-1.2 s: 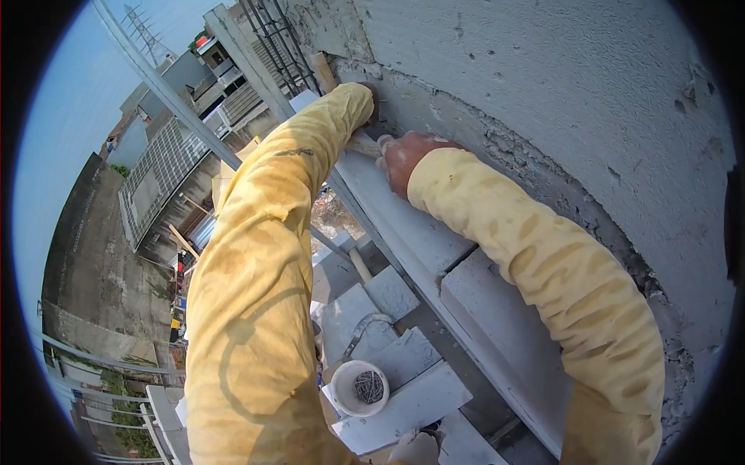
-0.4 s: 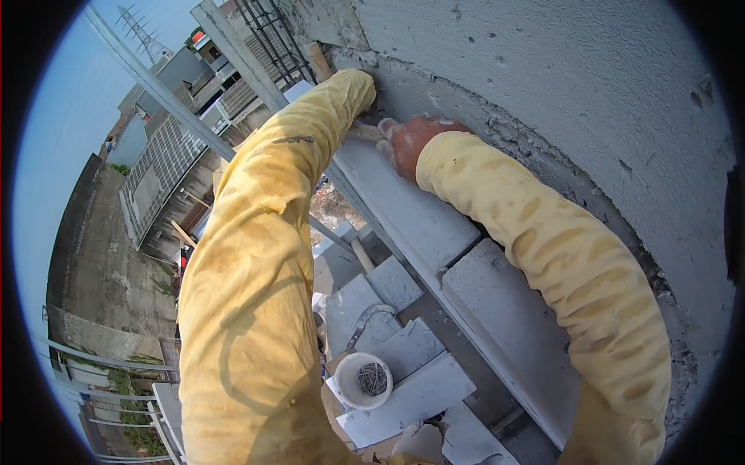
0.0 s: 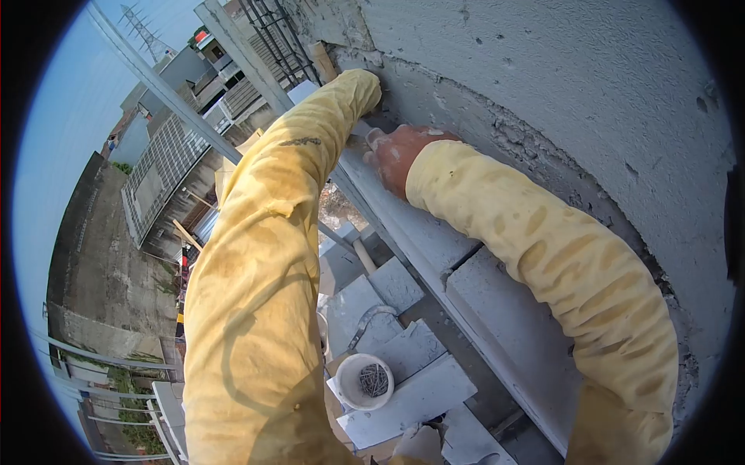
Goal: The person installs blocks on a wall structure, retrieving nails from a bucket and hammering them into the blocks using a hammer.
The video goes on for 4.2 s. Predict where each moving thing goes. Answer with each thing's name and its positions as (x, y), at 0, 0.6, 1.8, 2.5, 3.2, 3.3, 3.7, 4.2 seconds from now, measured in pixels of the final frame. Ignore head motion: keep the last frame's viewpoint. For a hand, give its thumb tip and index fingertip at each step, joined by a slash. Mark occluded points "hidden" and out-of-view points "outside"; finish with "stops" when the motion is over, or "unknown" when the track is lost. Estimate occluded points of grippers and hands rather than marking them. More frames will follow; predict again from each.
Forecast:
claw hammer with wooden handle: (357, 144) (352, 149) (563, 199) hidden outside (515, 441) (460, 302) (461, 282)
left hand: (366, 109)/(365, 105) (369, 108)/(366, 103) (359, 111)/(353, 104) (473, 204)/(461, 183) (471, 196)/(459, 192) (472, 194)/(459, 192) (469, 192)/(465, 188) (462, 192)/(468, 194)
right hand: (376, 156)/(385, 143) (382, 153)/(389, 140) (615, 323)/(635, 238) unknown

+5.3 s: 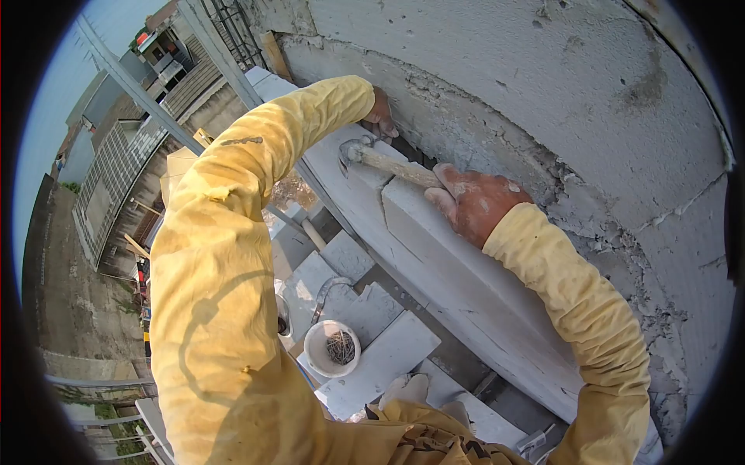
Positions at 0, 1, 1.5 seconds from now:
claw hammer with wooden handle: (390, 165) (387, 166) (368, 172)
right hand: (433, 198)/(443, 170) (432, 217)/(434, 182) (432, 210)/(435, 171)

